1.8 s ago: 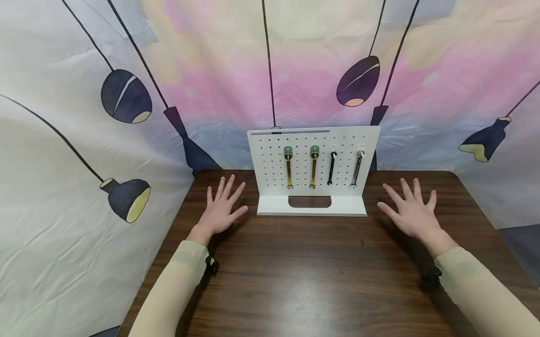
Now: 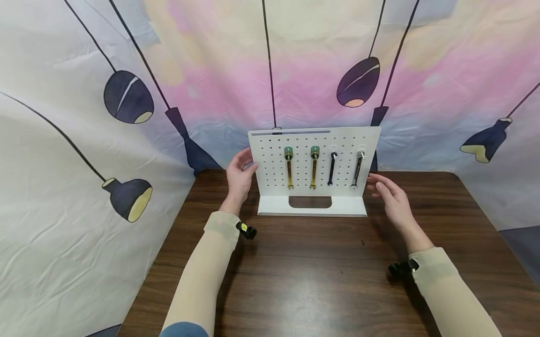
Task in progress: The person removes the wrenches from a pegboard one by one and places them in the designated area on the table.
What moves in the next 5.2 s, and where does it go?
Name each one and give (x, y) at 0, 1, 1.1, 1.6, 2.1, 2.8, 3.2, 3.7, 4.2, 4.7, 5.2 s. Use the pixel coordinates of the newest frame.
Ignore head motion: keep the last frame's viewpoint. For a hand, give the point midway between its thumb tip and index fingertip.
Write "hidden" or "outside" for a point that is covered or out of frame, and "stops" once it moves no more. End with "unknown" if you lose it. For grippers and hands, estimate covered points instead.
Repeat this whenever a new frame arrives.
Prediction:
silver wrench: (358, 170) (358, 170) (358, 170) (356, 170) (355, 171) (355, 171) (357, 174) (359, 181) (364, 184) stops
right hand: (368, 178) (363, 174) (362, 173) (357, 169) (353, 170) (353, 172) (351, 174) (352, 179) (357, 182) stops

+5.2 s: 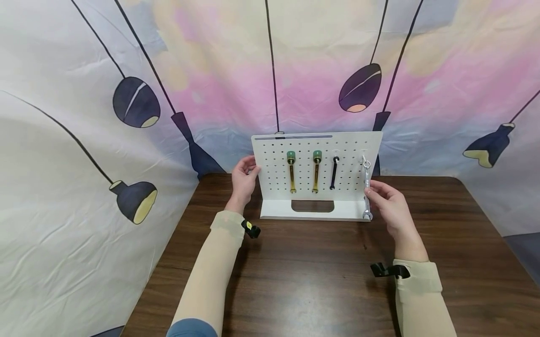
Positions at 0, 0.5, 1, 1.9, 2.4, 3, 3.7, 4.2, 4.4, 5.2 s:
silver wrench: (367, 190) (368, 189) (368, 188) (370, 207) (380, 221) (382, 225) stops
right hand: (361, 186) (362, 186) (361, 184) (363, 203) (372, 216) (375, 222) stops

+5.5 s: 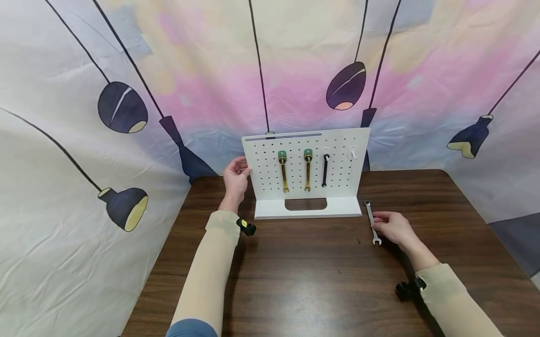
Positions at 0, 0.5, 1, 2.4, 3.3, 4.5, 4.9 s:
right hand: (367, 222) (368, 223) (367, 223) (368, 221) (370, 214) (334, 194) (325, 182)

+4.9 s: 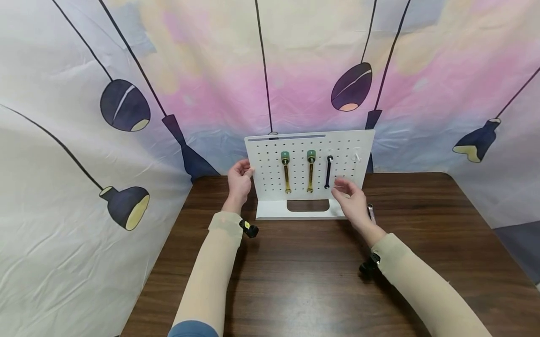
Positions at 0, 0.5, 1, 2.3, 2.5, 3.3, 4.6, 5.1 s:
purple wrench: (328, 172) (328, 172) (328, 172) (327, 180) (329, 182) (334, 185) stops
right hand: (328, 184) (326, 173) (324, 173) (321, 177) (320, 179) (327, 184) stops

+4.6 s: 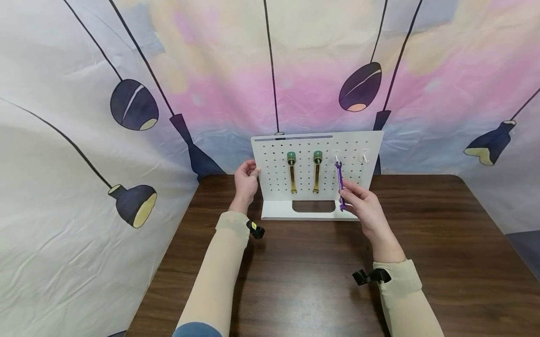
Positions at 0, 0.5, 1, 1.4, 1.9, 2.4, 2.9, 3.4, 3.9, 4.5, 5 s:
purple wrench: (341, 186) (340, 185) (341, 184) (341, 183) (343, 183) (347, 186) (360, 198) (384, 211) (394, 221) (392, 227) (392, 228)
right hand: (336, 187) (333, 189) (335, 187) (336, 186) (338, 185) (341, 189) (352, 202) (376, 214) (387, 223) (386, 230) (387, 230)

